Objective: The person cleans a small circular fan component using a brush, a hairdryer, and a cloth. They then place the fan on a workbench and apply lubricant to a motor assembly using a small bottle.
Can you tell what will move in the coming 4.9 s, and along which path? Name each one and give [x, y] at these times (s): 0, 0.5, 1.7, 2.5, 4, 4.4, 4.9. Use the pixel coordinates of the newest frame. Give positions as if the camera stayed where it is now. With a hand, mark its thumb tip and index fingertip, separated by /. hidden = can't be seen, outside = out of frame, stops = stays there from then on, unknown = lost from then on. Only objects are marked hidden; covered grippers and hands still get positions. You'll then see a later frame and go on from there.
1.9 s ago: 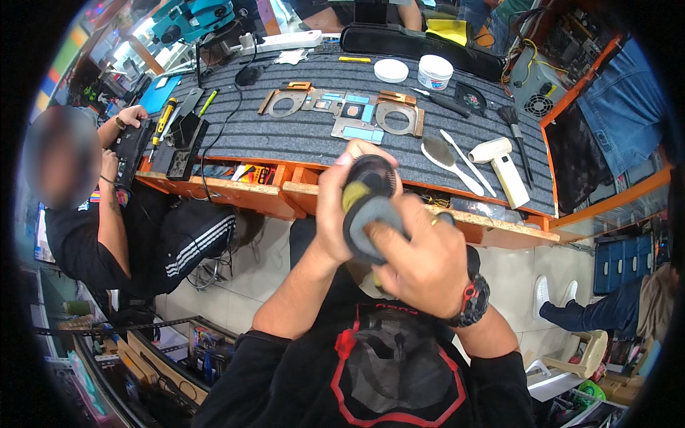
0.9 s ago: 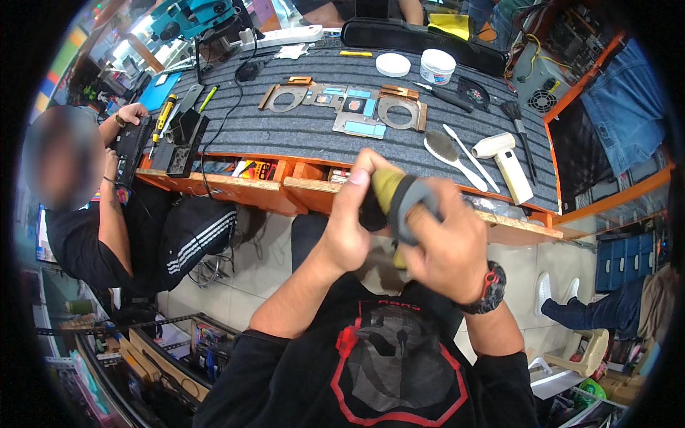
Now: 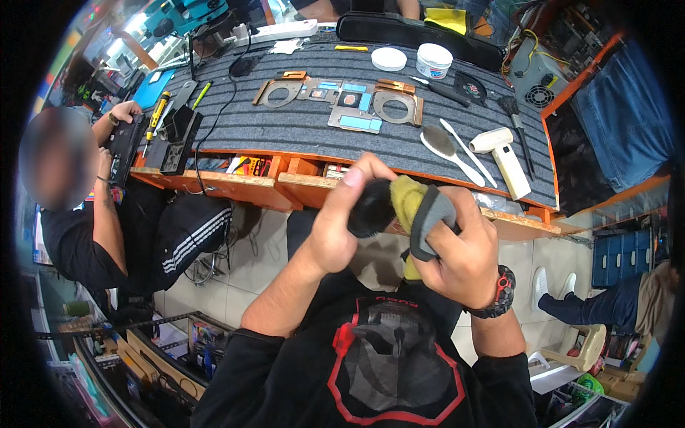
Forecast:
round black fan impeller: [371, 209] [366, 191] [370, 194] [379, 196] [391, 201] [391, 184] hidden
yellow and grey cloth: [421, 217] [401, 206] [423, 241] [410, 215] [433, 216] [433, 211] [381, 183]
left hand: [346, 162]/[395, 187] [344, 149]/[392, 169] [326, 157]/[395, 174] [355, 158]/[397, 170] [373, 180]/[399, 166] [358, 170]/[411, 166] [329, 170]/[378, 159]
right hand: [417, 246]/[413, 215] [401, 239]/[391, 203] [413, 212]/[406, 194] [428, 239]/[418, 223] [426, 220]/[428, 199] [425, 230]/[428, 208] [396, 224]/[396, 209]

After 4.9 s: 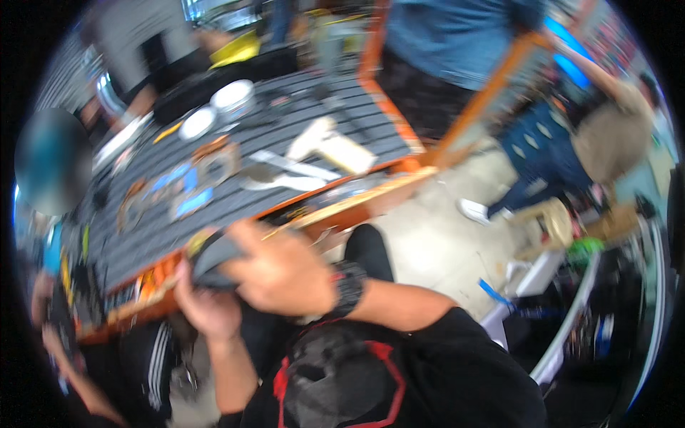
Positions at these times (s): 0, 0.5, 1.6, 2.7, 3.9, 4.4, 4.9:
round black fan impeller: hidden hidden [218, 250] [209, 251] [209, 259] [209, 264] [203, 268]
yellow and grey cloth: [212, 257] [210, 270] [244, 278] [230, 268] [234, 273] [237, 285] [244, 298]
left hand: [177, 267]/[205, 234] [176, 257]/[202, 229] [185, 249]/[224, 224] [176, 248]/[218, 226] [180, 259]/[218, 234] [180, 275]/[213, 230] [171, 269]/[206, 235]
right hand: [246, 280]/[236, 269] [228, 289]/[220, 278] [271, 294]/[246, 281] [255, 283]/[231, 269] [260, 297]/[228, 279] [268, 308]/[235, 294] [270, 308]/[238, 297]

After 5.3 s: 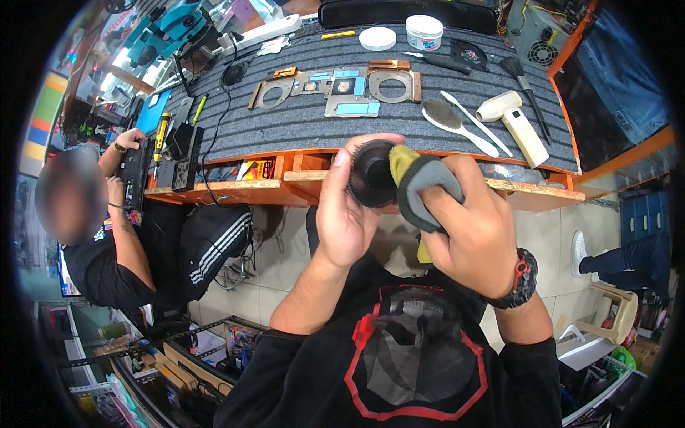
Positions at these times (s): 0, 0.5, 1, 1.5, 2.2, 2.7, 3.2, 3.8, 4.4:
round black fan impeller: [374, 173] [399, 175] [403, 200] [402, 222] [408, 219] [368, 186] [315, 166] [295, 126] [275, 122]
yellow and grey cloth: [424, 189] [453, 227] [452, 216] [454, 224] [448, 212] [496, 165] [543, 102] [543, 97] [543, 91]
black fan housing with motor: [469, 55] [469, 55] [469, 55] [469, 55] [469, 55] [469, 55] [469, 55] [476, 55] [505, 46]
left hand: [325, 149]/[390, 134] [407, 215]/[386, 131] [430, 228]/[406, 161] [398, 235]/[400, 215] [398, 228]/[397, 200] [350, 186]/[381, 161] [335, 186]/[311, 147] [280, 110]/[299, 106] [288, 121]/[270, 105]
right hand: [429, 226]/[416, 190] [444, 229]/[424, 203] [427, 217]/[432, 187] [431, 237]/[445, 208] [428, 216]/[440, 192] [497, 174]/[502, 154] [554, 82]/[566, 83] [489, 76]/[480, 39] [508, 63]/[498, 25]

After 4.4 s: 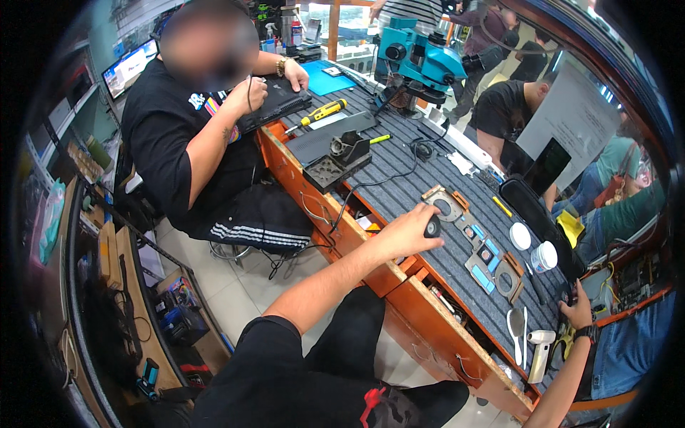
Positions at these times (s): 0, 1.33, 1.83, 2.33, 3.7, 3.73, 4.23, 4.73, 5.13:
black fan housing with motor: [570, 296] [440, 259] stops
small yellow oil bottle: hidden hidden hidden hidden [387, 89] [387, 89] [383, 82] [380, 77] [343, 61]
left hand: [439, 239]/[436, 213] [424, 233]/[423, 200] [406, 226]/[409, 198] [404, 107]/[396, 99] [372, 90]/[370, 91] [373, 90]/[371, 90] [392, 97]/[399, 93] [383, 76]/[380, 73] [351, 66]/[344, 62]
right hand: [562, 306]/[578, 278] [452, 280]/[476, 241] [467, 331]/[473, 327] [450, 335]/[460, 328] [492, 368]/[493, 359] [492, 371]/[494, 363] [483, 370]/[484, 370] [481, 368]/[480, 371] [477, 391]/[473, 395]

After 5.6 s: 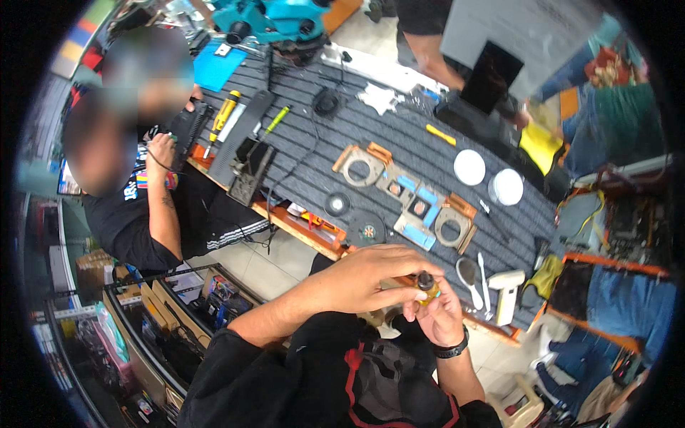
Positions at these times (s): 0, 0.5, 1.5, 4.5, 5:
small yellow oil bottle: [427, 290] [395, 308] [386, 305] [418, 246] [417, 245]
tiny black bottle cap: [425, 277] [390, 299] hidden hidden hidden
left hand: [416, 298]/[433, 273] [390, 300]/[397, 296] [383, 307]/[392, 303] unknown
right hand: [437, 304]/[419, 274] [403, 318]/[397, 288] [388, 313]/[390, 290] [412, 249]/[425, 235] [411, 249]/[424, 234]

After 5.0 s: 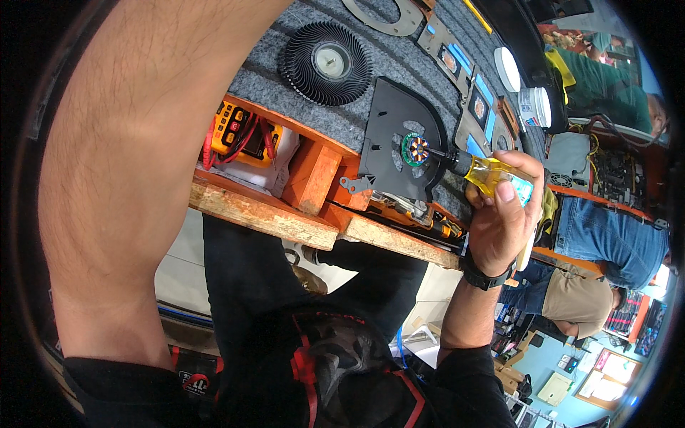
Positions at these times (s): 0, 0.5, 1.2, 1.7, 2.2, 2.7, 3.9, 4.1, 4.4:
round black fan impeller: [327, 64] [327, 64] [327, 64] [327, 64] [327, 64] [420, 31] [408, 136] stops
small yellow oil bottle: [492, 177] [530, 175] [525, 69] [490, 34] [478, 24] stops
tiny black bottle cap: hidden hidden outside [532, 18] [516, 11] stops
right hand: [503, 186]/[505, 155] [554, 191]/[532, 148] [525, 87]/[524, 60] [492, 42]/[495, 29] [511, 44]/[519, 29] [572, 139]/[533, 85] [431, 182]/[444, 128] stops

